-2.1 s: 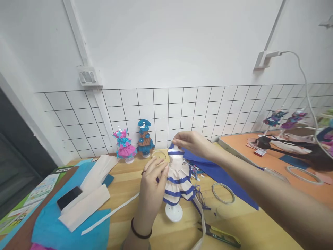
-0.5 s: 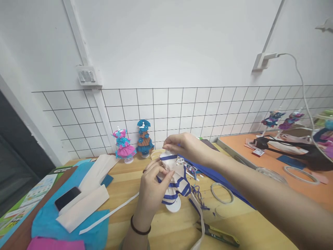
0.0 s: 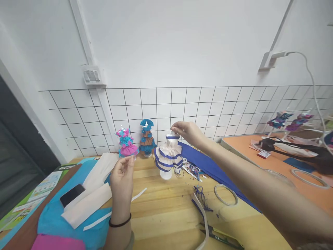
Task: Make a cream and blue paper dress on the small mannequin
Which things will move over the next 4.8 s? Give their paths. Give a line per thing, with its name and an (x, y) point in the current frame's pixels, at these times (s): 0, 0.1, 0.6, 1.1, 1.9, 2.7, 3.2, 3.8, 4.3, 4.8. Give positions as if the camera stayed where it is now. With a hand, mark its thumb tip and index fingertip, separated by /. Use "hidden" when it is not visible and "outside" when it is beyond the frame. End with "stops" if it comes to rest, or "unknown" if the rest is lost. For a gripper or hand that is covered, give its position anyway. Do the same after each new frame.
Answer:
small mannequin in cream and blue dress: (169, 154) (165, 156) (157, 158) stops
left hand: (134, 157)/(133, 157) (135, 158)/(133, 157) (140, 159)/(138, 158) (154, 157)/(151, 152) (156, 152)/(156, 149) stops
right hand: (173, 128)/(172, 132) (168, 131)/(166, 134) (155, 139)/(152, 137) (158, 139)/(156, 132) (163, 157)/(159, 149) (168, 159)/(161, 148) (165, 158)/(157, 148) (157, 153)/(154, 150) stops

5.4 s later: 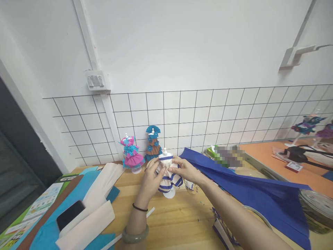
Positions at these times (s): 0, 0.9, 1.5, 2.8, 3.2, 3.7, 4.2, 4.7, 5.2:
left hand: (164, 168)/(164, 159) (164, 168)/(163, 161) (159, 164)/(162, 170) (158, 163)/(157, 163) (166, 170)/(167, 164) (166, 171)/(166, 164) (165, 168)/(167, 164) (165, 166)/(167, 161) (167, 169)/(166, 161)

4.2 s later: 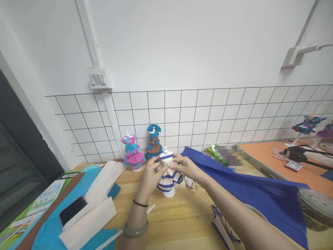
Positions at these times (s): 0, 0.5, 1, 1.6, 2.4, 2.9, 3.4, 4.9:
cream paper strip with blue edge: (223, 234) (223, 234) (223, 234) (223, 234) (223, 234) (223, 234) outside outside
left hand: (166, 166)/(167, 162) (165, 164)/(168, 159) (168, 167)/(166, 159) (160, 162)/(161, 156) (76, 189)/(90, 208) outside outside outside
right hand: (170, 167)/(164, 163) (169, 163)/(164, 160) (170, 162)/(164, 161) (173, 162)/(168, 155) (249, 230)/(253, 241) outside outside (216, 238)/(212, 244)

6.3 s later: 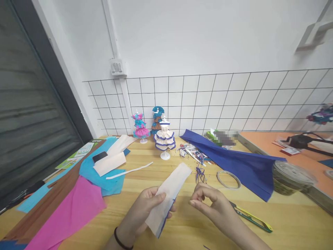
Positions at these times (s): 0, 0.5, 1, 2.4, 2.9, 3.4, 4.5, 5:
cream paper strip with blue edge: (169, 194) (174, 194) (168, 182) (182, 184) (138, 184) (137, 187) (140, 185) (138, 183)
left hand: (168, 193)/(173, 197) (175, 194)/(179, 198) (166, 181)/(169, 183) (150, 166)/(151, 169) (117, 160)/(118, 161) (116, 161)/(116, 163) (124, 161)/(123, 163) (122, 161)/(122, 165)
right hand: (190, 199)/(196, 207) (181, 199)/(183, 209) (198, 189)/(193, 171) (176, 183)/(184, 189) (197, 200)/(196, 208) (202, 166)/(199, 165) (179, 151)/(179, 151) (157, 162)/(154, 165)

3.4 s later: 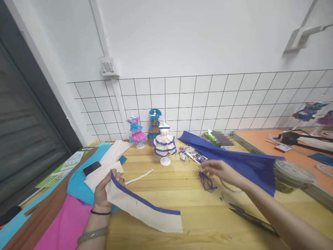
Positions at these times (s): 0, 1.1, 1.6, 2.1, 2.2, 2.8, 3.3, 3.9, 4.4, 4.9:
cream paper strip with blue edge: (143, 210) (147, 207) (145, 208) (167, 201) (182, 198) (187, 201) (180, 199) stops
left hand: (113, 176)/(113, 178) (122, 174)/(122, 177) (121, 176)/(120, 180) (131, 171)/(132, 171) (140, 175)/(139, 177) (153, 187)/(150, 185) (153, 161)/(152, 166) (163, 142)/(159, 146) (163, 142)/(162, 143) (163, 143)/(160, 142)
right hand: (207, 171)/(203, 169) (180, 156)/(180, 155) (160, 172)/(156, 175) (185, 205)/(187, 206) (197, 199)/(198, 201) (178, 155)/(177, 156) (167, 144)/(164, 144) (167, 144)/(166, 141) (167, 146)/(164, 145) (166, 148)/(161, 145)

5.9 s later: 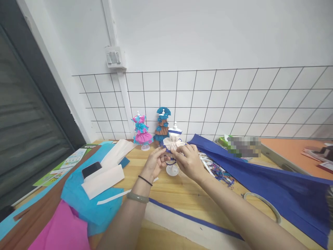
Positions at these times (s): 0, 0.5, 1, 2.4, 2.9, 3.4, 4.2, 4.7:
cream paper strip with blue edge: (193, 228) (193, 228) (193, 228) (204, 239) (208, 231) (204, 222) (196, 226) (191, 239)
left hand: (167, 149)/(166, 148) (167, 148)/(165, 147) (168, 149)/(165, 144) (165, 213)/(166, 210) (161, 207)/(160, 210) (159, 193)/(155, 192) (143, 177)/(139, 168) (149, 183)/(149, 179)
right hand: (176, 156)/(171, 151) (178, 157)/(171, 153) (185, 155)/(179, 151) (216, 230)/(211, 234) (215, 218)/(212, 224) (219, 213)/(226, 223) (213, 225)/(221, 232) (206, 243)/(212, 245)

